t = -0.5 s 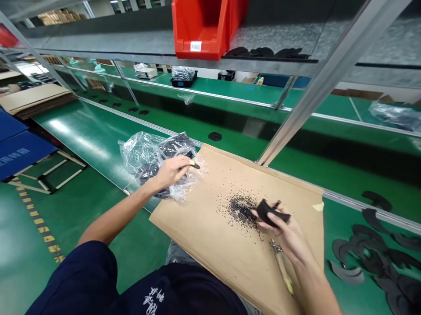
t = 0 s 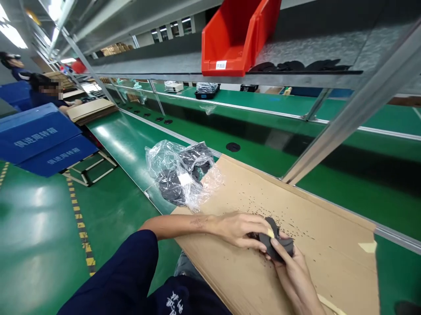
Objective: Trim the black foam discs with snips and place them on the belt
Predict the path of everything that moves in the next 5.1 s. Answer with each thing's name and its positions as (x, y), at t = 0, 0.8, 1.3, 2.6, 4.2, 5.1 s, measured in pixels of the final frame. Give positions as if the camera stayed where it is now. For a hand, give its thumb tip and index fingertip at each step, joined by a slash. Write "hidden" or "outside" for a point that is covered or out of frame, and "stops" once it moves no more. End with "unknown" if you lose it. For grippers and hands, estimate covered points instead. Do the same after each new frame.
notched black foam disc: (280, 246) (278, 234) (278, 228) (286, 230) (272, 227) (289, 248)

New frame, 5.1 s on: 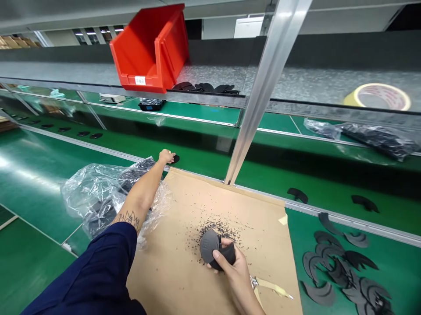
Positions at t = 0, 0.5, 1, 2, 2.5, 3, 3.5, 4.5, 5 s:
black foam disc: (174, 159) (161, 171) stops
notched black foam disc: (218, 250) (222, 250) (226, 257) (204, 235) (201, 237) (203, 239) (203, 241) (196, 247) (195, 247)
left hand: (180, 154)/(177, 153) (201, 219)/(200, 217) (129, 183)/(126, 186) (197, 227)/(199, 215) (194, 224)/(196, 214) (198, 231)/(195, 225) (199, 234)/(196, 233) (197, 253)/(202, 234) (198, 251)/(202, 238)
right hand: (214, 247)/(216, 242) (215, 248)/(222, 239) (220, 260)/(227, 246) (201, 236)/(204, 227) (199, 242)/(201, 231) (199, 241)/(201, 227) (201, 240)/(200, 231) (199, 247)/(196, 238) (198, 249)/(195, 239)

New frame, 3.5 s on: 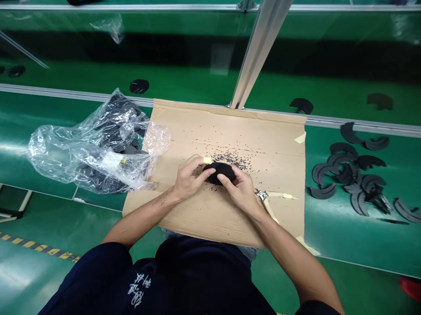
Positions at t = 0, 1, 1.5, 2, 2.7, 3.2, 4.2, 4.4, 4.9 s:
yellow-handled snips: (270, 199) (270, 199) (270, 199) (270, 199) (270, 199) (265, 201) (238, 187) (237, 190) (238, 182)
notched black foam disc: (220, 173) (209, 176) (206, 175) (210, 197) (204, 199) (217, 187) (218, 165) (218, 166) (221, 168)
left hand: (215, 168)/(210, 167) (216, 186)/(220, 167) (216, 184)/(220, 171) (212, 183)/(220, 184) (217, 192)/(217, 187) (220, 182)/(220, 173) (221, 182)/(224, 169) stops
right hand: (217, 173)/(214, 165) (216, 180)/(212, 172) (215, 181)/(211, 173) (214, 195)/(213, 188) (217, 191)/(216, 187) (244, 212)/(252, 182) (233, 186)/(232, 166) (233, 187)/(231, 168) (236, 182)/(237, 167)

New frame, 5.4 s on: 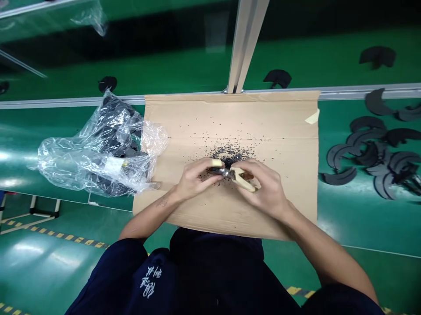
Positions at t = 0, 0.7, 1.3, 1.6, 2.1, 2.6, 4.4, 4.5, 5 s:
yellow-handled snips: (239, 178) (248, 177) (244, 179) (250, 169) (243, 177) (240, 181) (268, 144) (264, 148) (267, 157)
notched black foam disc: (216, 172) (222, 173) (221, 174) (206, 155) (183, 76) (156, 75) stops
notched black foam disc: (278, 78) (278, 78) (278, 78) (278, 78) (278, 78) (304, 60) (234, 169) (230, 172) (242, 169)
round black foam disc: hidden hidden hidden hidden hidden hidden (138, 122) (171, 134) (224, 161)
left hand: (224, 177)/(224, 165) (218, 173)/(227, 166) (221, 178)/(226, 169) (199, 158)/(211, 153) (183, 77)/(182, 74) (294, 83)/(291, 73) (138, 134)/(142, 135) (167, 143)/(170, 134) (224, 163)/(219, 151)
right hand: (229, 179)/(227, 169) (243, 174)/(237, 162) (243, 172)/(236, 168) (251, 169)/(245, 161) (247, 180)/(246, 170) (246, 181)/(236, 172) (243, 147)/(247, 144) (242, 149)/(246, 146) (248, 155)/(250, 156)

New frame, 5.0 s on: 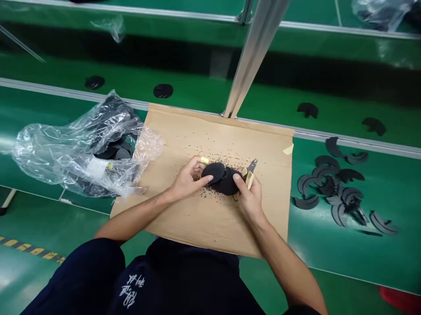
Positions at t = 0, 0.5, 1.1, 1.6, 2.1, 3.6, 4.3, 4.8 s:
yellow-handled snips: (249, 175) (244, 177) (243, 179) (234, 186) (230, 195) (230, 192) (224, 198) (239, 189)
notched black foam disc: (228, 181) (221, 182) (219, 182) (217, 184) (215, 190) (211, 195) (207, 203) (205, 185)
left hand: (213, 175)/(210, 164) (214, 180)/(216, 165) (214, 180)/(217, 165) (210, 181)/(219, 174) (213, 189)/(219, 178) (203, 184)/(216, 185) (213, 194)/(207, 195) (212, 191)/(215, 179)
right hand: (234, 172)/(235, 172) (227, 174)/(230, 177) (226, 176)/(229, 177) (218, 184)/(222, 180) (219, 190)/(218, 188) (214, 191)/(215, 188) (211, 196)/(212, 195) (225, 187)/(223, 180)

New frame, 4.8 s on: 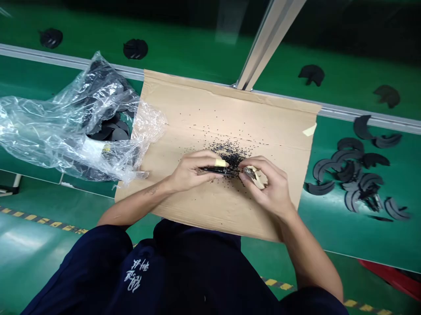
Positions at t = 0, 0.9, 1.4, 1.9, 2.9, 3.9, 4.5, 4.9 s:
yellow-handled snips: (255, 177) (255, 177) (229, 194) (249, 199) (243, 180) (267, 166) (262, 171) (286, 170)
notched black foam disc: (214, 170) (219, 178) (223, 175) (223, 179) (225, 182) (200, 62) (190, 65) (190, 65)
notched black foam disc: (312, 74) (312, 74) (312, 74) (312, 74) (312, 74) (312, 74) (347, 55) (351, 113)
left hand: (224, 178)/(229, 165) (224, 179)/(230, 170) (221, 171)/(228, 170) (217, 171)/(233, 166) (221, 178)/(232, 171) (202, 59)/(208, 52) (310, 84)/(307, 79) (291, 109)/(294, 111)
right hand: (239, 174)/(236, 167) (239, 174)/(238, 172) (237, 181)/(230, 181) (243, 186)/(240, 183) (250, 168)/(248, 170) (266, 164)/(260, 159) (263, 169)/(260, 164) (280, 166)/(279, 163)

